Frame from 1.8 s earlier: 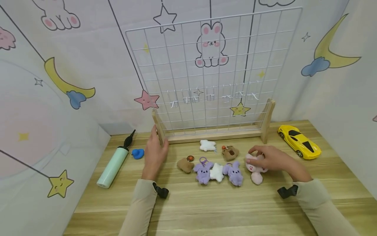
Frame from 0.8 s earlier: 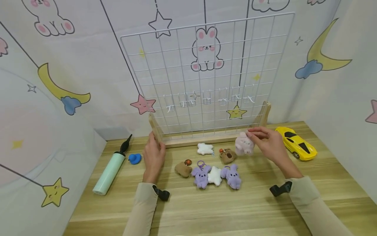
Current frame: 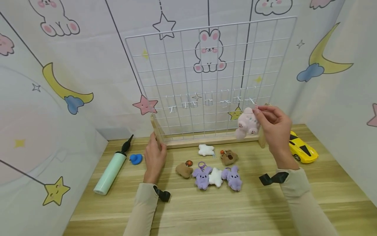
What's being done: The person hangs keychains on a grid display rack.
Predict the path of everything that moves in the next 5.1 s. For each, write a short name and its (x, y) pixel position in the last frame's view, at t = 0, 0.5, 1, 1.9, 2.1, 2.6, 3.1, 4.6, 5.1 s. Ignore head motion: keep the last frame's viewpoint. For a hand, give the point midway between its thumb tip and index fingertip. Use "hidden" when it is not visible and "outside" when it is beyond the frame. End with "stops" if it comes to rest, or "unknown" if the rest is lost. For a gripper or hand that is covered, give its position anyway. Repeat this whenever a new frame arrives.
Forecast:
pink plush bunny keychain: (247, 123) (247, 122) (247, 121) (247, 115) (249, 112) stops
purple plush keychain: (233, 178) (233, 178) (233, 178) (233, 178) (233, 178) (233, 178) (234, 180) (245, 181) (244, 181)
right hand: (252, 110) (251, 108) (251, 108) (253, 108) (258, 115) (234, 149) (225, 168) (229, 171) (230, 171)

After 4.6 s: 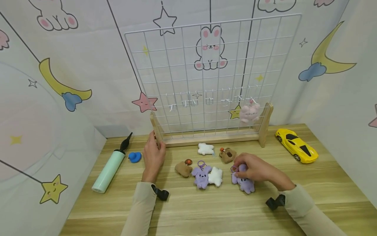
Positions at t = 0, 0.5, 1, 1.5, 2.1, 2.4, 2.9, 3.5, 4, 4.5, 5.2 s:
purple plush keychain: (244, 180) (244, 181) (244, 183) (240, 180) (242, 168) (244, 146) (243, 127) (239, 121) (240, 119) (238, 118) (235, 121)
right hand: (229, 171) (229, 171) (227, 175) (224, 173) (227, 160) (232, 138) (238, 113) (240, 105) (243, 104) (241, 104) (237, 115)

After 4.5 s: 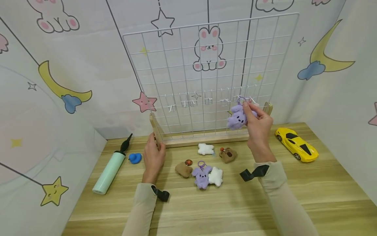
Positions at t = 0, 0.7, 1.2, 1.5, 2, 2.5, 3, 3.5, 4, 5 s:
brown capybara plush keychain: (229, 155) (229, 155) (229, 155) (229, 154) (232, 160) (232, 164) (233, 167) (233, 169) (235, 169) (229, 151)
right hand: (240, 104) (237, 115) (230, 141) (221, 150) (226, 158) (224, 155) (226, 157) (226, 159) (228, 160) (228, 142)

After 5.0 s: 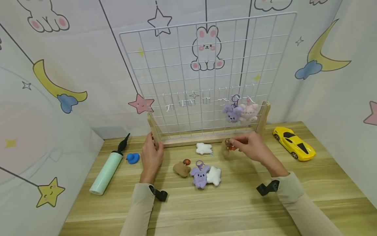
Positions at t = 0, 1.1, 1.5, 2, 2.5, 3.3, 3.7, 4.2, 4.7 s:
brown capybara plush keychain: (227, 150) (222, 117) stops
white plush dog keychain: (214, 176) (214, 176) (214, 176) (214, 176) (214, 176) (212, 177) (210, 178) (210, 177) (212, 168)
right hand: (226, 141) (227, 107) (224, 107) (223, 111) (218, 138) (212, 171) (211, 172) (211, 175) (216, 163)

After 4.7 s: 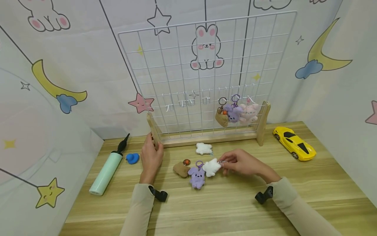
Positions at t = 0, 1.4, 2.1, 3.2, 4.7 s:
white plush dog keychain: (211, 168) (213, 140) (220, 125) (200, 115) (207, 112)
right hand: (216, 163) (212, 127) (216, 110) (205, 102) (208, 141)

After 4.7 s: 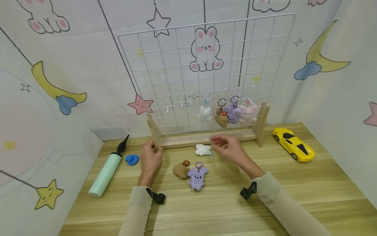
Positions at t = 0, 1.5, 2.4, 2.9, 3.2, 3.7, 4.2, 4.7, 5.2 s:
white plush dog keychain: (203, 150) (200, 151) (204, 149) (205, 140) (208, 139) (208, 134) (198, 133) (191, 125) (190, 125)
right hand: (208, 143) (207, 155) (203, 144) (204, 136) (205, 134) (204, 127) (197, 117) (191, 110) (188, 117)

